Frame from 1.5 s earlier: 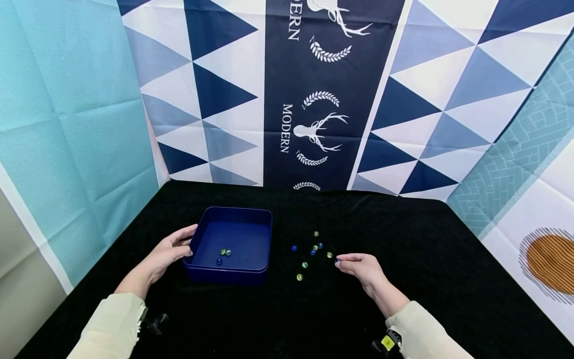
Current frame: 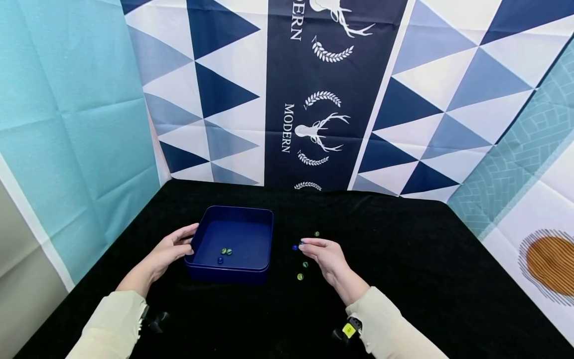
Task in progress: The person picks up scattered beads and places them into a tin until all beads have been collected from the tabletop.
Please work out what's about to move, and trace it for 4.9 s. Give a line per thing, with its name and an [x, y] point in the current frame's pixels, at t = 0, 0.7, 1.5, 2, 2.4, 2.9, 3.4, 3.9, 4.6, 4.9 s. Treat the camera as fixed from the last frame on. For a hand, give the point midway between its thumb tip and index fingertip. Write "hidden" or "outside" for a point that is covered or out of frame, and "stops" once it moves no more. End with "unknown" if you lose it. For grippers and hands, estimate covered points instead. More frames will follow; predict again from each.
dark blue glass bead: [302, 243] [283, 238] [264, 233] [253, 230] [244, 230] hidden hidden hidden [223, 264] [223, 264]
right hand: [311, 244] [291, 239] [271, 232] [261, 230] [252, 230] [246, 228] [251, 230] [260, 234] [270, 243] [280, 245]

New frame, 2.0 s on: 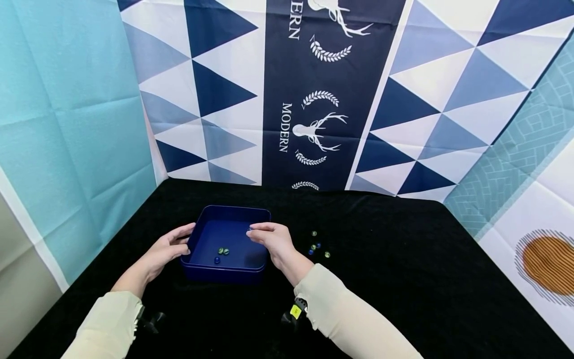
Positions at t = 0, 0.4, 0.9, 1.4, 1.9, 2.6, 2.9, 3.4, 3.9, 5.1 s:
dark blue glass bead: [250, 229] [241, 229] hidden hidden hidden [220, 263] stops
right hand: [258, 230] [249, 230] [243, 227] [248, 229] [257, 234] [267, 242] [277, 245] [293, 250] [307, 250] [335, 244]

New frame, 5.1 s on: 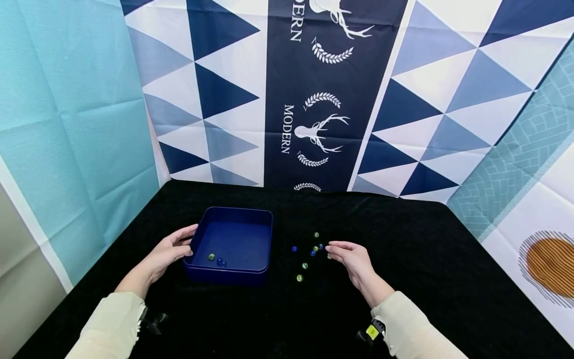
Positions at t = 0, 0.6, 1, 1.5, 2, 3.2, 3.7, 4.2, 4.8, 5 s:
yellow-green glass bead: [329, 256] [329, 256] [329, 256] [330, 255] [326, 249] [303, 238] [288, 233] [273, 232] [254, 230] [247, 229]
right hand: [337, 246] [340, 254] [339, 258] [340, 255] [336, 248] [313, 237] [299, 231] [283, 230] [262, 228] [255, 227]

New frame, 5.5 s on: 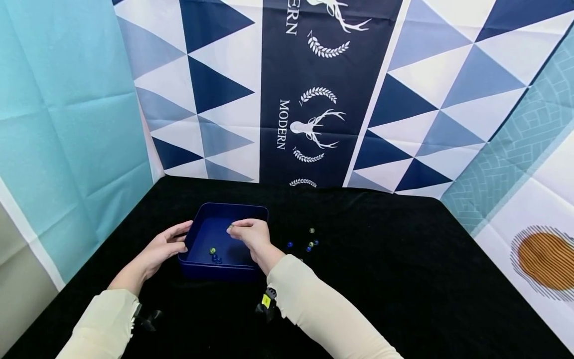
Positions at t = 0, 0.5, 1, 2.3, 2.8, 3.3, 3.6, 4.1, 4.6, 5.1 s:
yellow-green glass bead: [230, 229] [197, 255] [197, 255] hidden hidden hidden hidden hidden hidden hidden
right hand: [239, 228] [238, 232] [246, 234] [296, 244] [311, 245] [328, 241] [330, 240] [325, 245] [328, 241] [328, 237]

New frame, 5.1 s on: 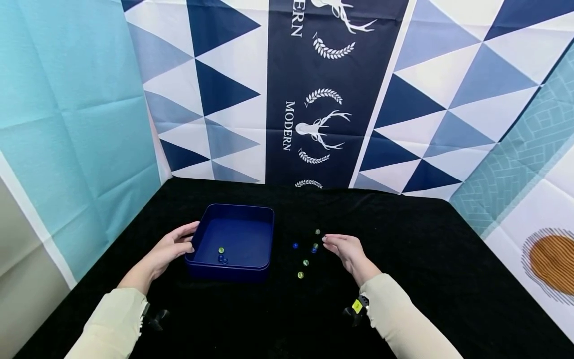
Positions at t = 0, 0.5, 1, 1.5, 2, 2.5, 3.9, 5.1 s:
light blue glass bead: [324, 239] [323, 239] [314, 236] [302, 231] [289, 229] [276, 225] [242, 227] [225, 253]
right hand: [334, 239] [333, 239] [324, 236] [312, 231] [299, 228] [285, 225] [251, 227] [271, 233]

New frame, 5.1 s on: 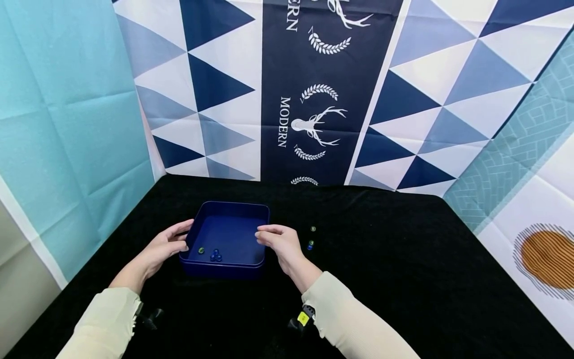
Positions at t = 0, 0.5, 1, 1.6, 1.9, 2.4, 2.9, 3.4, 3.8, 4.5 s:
right hand: [267, 231] [286, 234] [303, 239] [323, 237] [329, 235] [332, 228] [328, 224] [325, 221] [322, 226] [324, 226]

